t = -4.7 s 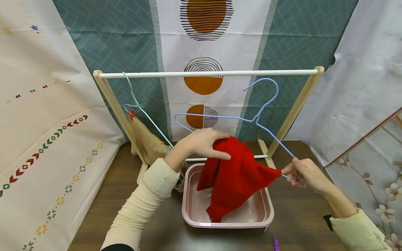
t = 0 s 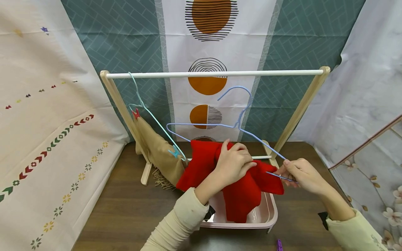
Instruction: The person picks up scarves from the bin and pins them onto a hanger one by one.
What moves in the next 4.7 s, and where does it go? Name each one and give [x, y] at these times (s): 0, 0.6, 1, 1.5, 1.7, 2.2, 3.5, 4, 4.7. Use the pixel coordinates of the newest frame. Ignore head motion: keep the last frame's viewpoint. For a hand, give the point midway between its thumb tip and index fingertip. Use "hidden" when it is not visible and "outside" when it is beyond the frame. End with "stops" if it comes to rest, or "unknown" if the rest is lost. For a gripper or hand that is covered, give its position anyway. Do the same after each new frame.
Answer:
red scarf: [232, 178] [233, 174] [233, 179] [240, 175] [243, 175] [243, 173] [229, 171] [239, 167] [242, 156]
blue wire hanger: [237, 127] [233, 131] [239, 128] [247, 127] [250, 127] [260, 124] [256, 124] [259, 116] [260, 97]
left hand: [252, 163] [247, 131] [245, 144] [228, 152] [219, 154] [203, 150] [200, 138] [194, 136] [196, 149]
right hand: [279, 170] [275, 173] [281, 171] [290, 169] [295, 169] [295, 169] [294, 179] [292, 169] [295, 147]

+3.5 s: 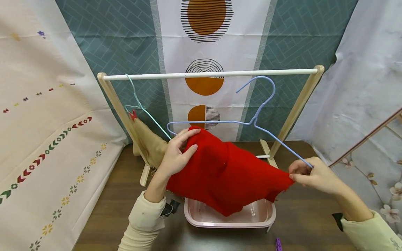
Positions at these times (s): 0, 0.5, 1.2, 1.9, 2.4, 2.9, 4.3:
red scarf: [226, 171] [236, 166] [238, 156] [224, 146] [218, 150] [227, 156] [221, 164]
blue wire hanger: [252, 123] [255, 115] [256, 96] [243, 94] [238, 97] [231, 103] [220, 115]
left hand: [197, 138] [191, 136] [192, 149] [256, 161] [240, 146] [222, 120] [224, 128]
right hand: [291, 177] [289, 168] [291, 145] [275, 145] [272, 148] [264, 154] [256, 158]

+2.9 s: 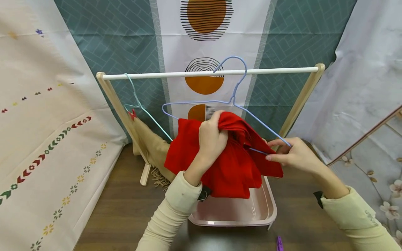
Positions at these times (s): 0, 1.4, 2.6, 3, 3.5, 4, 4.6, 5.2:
red scarf: [227, 155] [222, 164] [209, 154] [208, 160] [211, 147] [204, 151] [206, 150] [216, 150]
blue wire hanger: [232, 102] [220, 114] [220, 108] [217, 110] [213, 112] [215, 110] [215, 106] [221, 106]
left hand: [223, 119] [225, 127] [235, 144] [226, 140] [214, 117] [225, 127] [237, 142] [239, 149]
right hand: [265, 153] [256, 157] [258, 154] [257, 156] [254, 163] [254, 158] [256, 155] [267, 148]

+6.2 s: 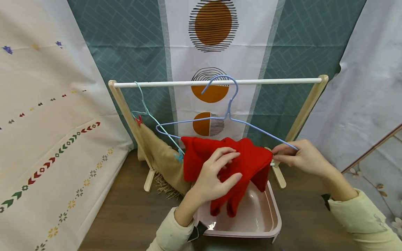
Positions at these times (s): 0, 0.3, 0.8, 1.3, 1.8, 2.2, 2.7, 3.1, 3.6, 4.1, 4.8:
red scarf: [231, 166] [235, 165] [235, 166] [229, 160] [234, 169] [238, 167] [238, 168] [237, 168] [242, 171] [245, 170] [246, 180]
blue wire hanger: [228, 118] [238, 117] [248, 118] [258, 114] [252, 116] [249, 112] [250, 108] [253, 107] [253, 108] [254, 109] [246, 125]
left hand: [235, 162] [189, 149] [202, 146] [183, 137] [192, 156] [197, 166] [195, 155] [194, 156] [191, 158] [170, 143] [180, 145]
right hand: [273, 157] [280, 156] [284, 158] [295, 158] [283, 153] [287, 153] [293, 147] [297, 145] [304, 147] [305, 146] [301, 153]

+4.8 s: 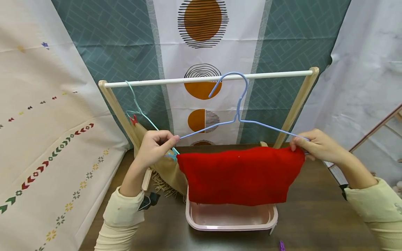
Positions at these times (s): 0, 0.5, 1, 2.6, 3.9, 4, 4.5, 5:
red scarf: [239, 176] [239, 179] [242, 166] [230, 163] [232, 169] stops
blue wire hanger: [237, 121] [241, 126] [229, 109] [232, 106] [239, 110] [240, 112] [242, 114] [242, 116]
gray clothespin: hidden hidden hidden hidden [282, 213] [282, 211] [291, 196] [286, 183]
left hand: [173, 143] [175, 143] [168, 138] [172, 135] [174, 136] [175, 136] stops
right hand: [292, 147] [290, 163] [300, 155] unknown

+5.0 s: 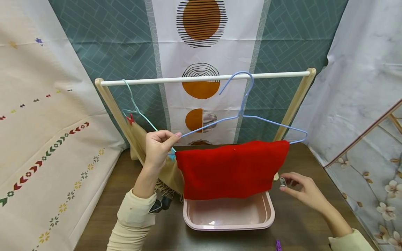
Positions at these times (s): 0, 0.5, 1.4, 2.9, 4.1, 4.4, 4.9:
blue wire hanger: [241, 116] [241, 116] [244, 118] [252, 123] [240, 120] [239, 120] [237, 119]
gray clothespin: [283, 183] [264, 171] [231, 153] [195, 153] [190, 153] stops
left hand: [176, 138] [177, 139] [179, 140] [184, 142] [177, 141] [176, 141] [173, 141]
right hand: [279, 185] [262, 174] [230, 154] [192, 151] [229, 167] [239, 175] [258, 187]

